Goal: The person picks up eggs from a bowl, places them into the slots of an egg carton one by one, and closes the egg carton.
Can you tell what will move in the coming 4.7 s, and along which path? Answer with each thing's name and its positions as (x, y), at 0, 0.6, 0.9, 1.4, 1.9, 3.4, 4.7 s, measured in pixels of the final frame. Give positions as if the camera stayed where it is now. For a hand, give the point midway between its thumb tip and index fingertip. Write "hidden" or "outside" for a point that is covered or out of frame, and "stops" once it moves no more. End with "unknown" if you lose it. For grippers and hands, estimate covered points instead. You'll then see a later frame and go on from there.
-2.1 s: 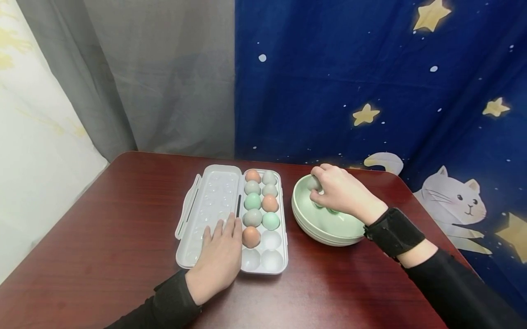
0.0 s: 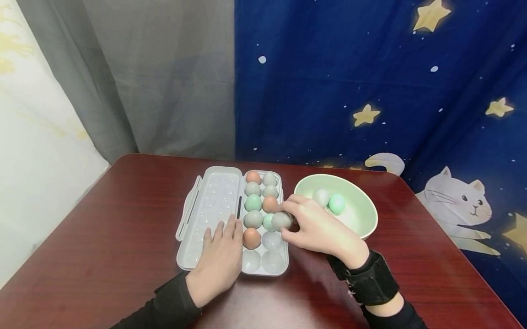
gray egg: (282, 221) (274, 236) (271, 239) stops
right hand: (284, 223) (279, 240) (281, 244) (281, 241) (282, 237) (342, 208) (341, 211)

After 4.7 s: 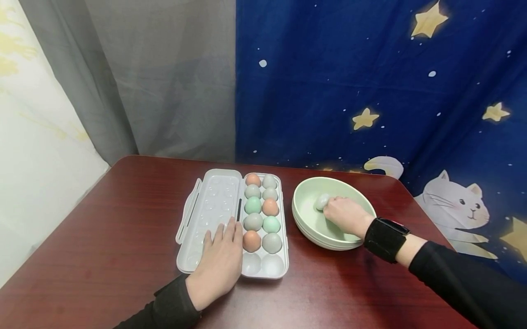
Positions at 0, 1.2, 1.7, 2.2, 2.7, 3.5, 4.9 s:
mint green egg: hidden (331, 217) (330, 217) (330, 211) (327, 206) (321, 198) (286, 214)
right hand: (340, 213) (341, 217) (336, 219) (335, 216) (329, 209) (321, 199) (286, 214)

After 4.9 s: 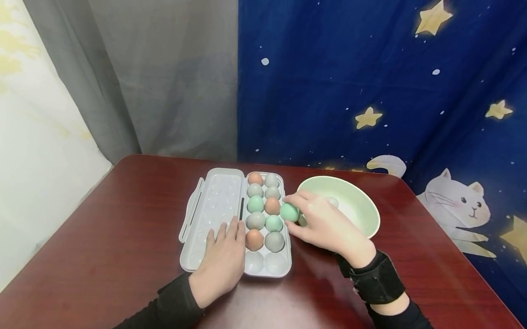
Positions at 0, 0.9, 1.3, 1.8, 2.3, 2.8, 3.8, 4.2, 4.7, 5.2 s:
mint green egg: (289, 213) (262, 249) (258, 257) (255, 261) stops
gray egg: (330, 202) (330, 202) (330, 202) (330, 202) (330, 202) (330, 202) (330, 202) (328, 213) hidden hidden
right hand: (289, 213) (264, 254) (258, 260) (258, 261) (259, 262) (305, 215) (331, 199) (328, 203) (327, 204) (328, 209)

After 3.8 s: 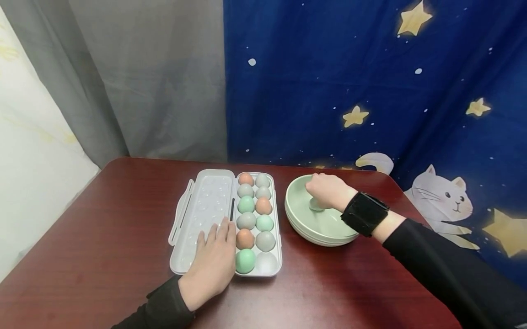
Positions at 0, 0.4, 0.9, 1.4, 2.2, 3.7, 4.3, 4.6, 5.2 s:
gray egg: (317, 204) (316, 208) hidden hidden (313, 208) (309, 204) (306, 201) (299, 202) (283, 220)
right hand: (320, 197) (318, 201) (317, 202) (318, 207) (321, 206) (317, 207) (311, 206) (302, 206) (280, 221)

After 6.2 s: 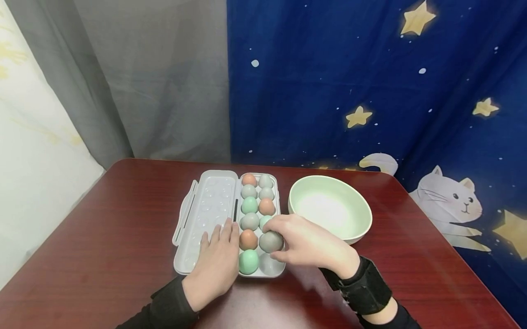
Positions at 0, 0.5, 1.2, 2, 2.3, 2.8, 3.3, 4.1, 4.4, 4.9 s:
gray egg: (271, 241) (267, 249) (267, 257) (267, 261) (261, 266) stops
left hand: (238, 238) (238, 238) (238, 238) (238, 238) (237, 239) (238, 238) (238, 231) (189, 190) (189, 186) (192, 183)
right hand: (273, 247) (270, 255) (273, 266) (276, 261) (272, 240) (286, 233) (281, 234) (274, 232) stops

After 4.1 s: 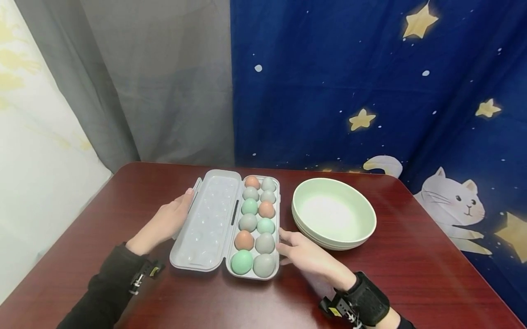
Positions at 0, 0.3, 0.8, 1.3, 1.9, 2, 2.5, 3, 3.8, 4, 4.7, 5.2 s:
white plastic egg carton with hinged lid: (232, 224) (232, 223) (232, 223) (235, 221) (243, 220) (245, 220) (252, 220) (256, 221) stops
left hand: (193, 193) (194, 189) (197, 186) (197, 183) (216, 190) (220, 192) (241, 212) (255, 230) (265, 243) (261, 237) (262, 232) (267, 235)
right hand: (277, 234) (280, 235) (281, 235) (281, 235) (279, 235) (278, 235) (281, 235) (286, 226) (278, 228) (276, 233) (274, 238) (273, 242)

